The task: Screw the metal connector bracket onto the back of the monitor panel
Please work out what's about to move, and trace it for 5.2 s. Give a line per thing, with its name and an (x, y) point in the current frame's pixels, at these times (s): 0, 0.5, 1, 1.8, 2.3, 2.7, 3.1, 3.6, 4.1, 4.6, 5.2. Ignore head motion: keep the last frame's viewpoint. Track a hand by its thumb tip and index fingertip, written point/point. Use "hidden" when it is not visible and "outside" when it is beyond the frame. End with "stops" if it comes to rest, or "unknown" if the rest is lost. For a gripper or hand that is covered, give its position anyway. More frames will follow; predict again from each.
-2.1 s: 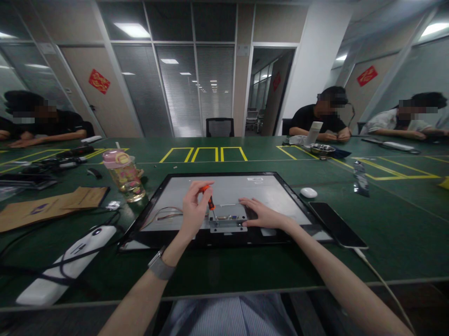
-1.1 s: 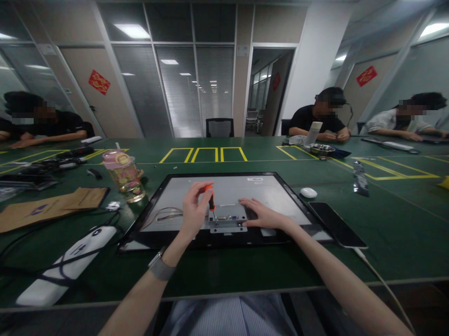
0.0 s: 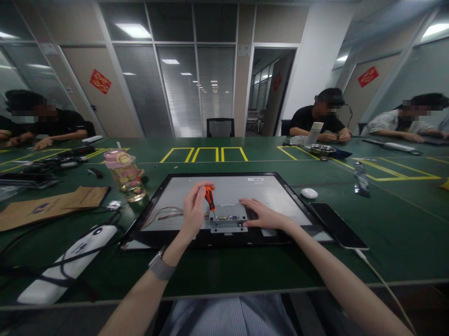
left hand: (205, 187)/(214, 186) (205, 187)/(212, 187) (209, 188)/(213, 186) (210, 188)/(214, 188) (211, 189)/(214, 189) (206, 186)/(212, 187) (204, 186)/(213, 189) (206, 187)/(212, 189) (208, 188)/(214, 188) (213, 191)/(217, 188) (207, 188)/(216, 183)

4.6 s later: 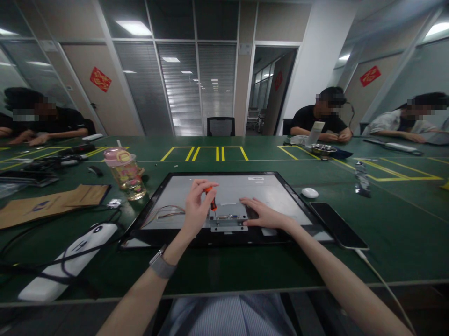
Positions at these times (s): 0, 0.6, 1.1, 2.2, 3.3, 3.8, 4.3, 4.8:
left hand: (214, 190)/(218, 187) (207, 187)/(216, 182) (208, 188)/(217, 183) (207, 188)/(214, 182) (209, 189)/(213, 185) (204, 186)/(212, 183) stops

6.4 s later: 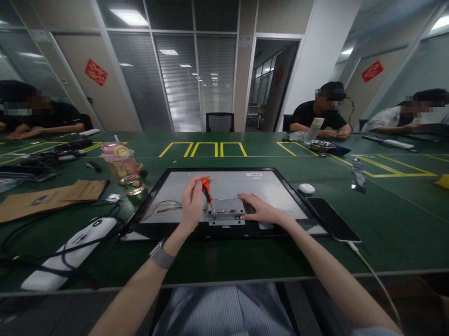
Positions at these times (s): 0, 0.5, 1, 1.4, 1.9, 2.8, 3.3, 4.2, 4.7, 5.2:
left hand: (200, 181)/(209, 178) (201, 180)/(209, 178) (202, 181)/(210, 178) (210, 184)/(212, 181) (208, 182)/(210, 177) (210, 184)/(212, 176) (210, 183)/(213, 176) (205, 181)/(212, 173) stops

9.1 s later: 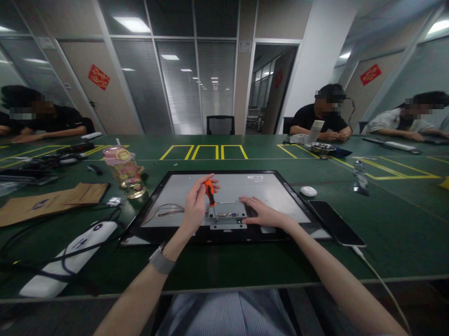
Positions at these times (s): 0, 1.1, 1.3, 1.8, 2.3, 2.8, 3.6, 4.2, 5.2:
left hand: (205, 185)/(213, 177) (208, 186)/(213, 176) (214, 190)/(215, 183) (213, 189)/(213, 181) (204, 184)/(210, 178) (206, 185)/(211, 178) (214, 189)/(217, 184) (214, 188)/(216, 183) (209, 187)/(215, 180)

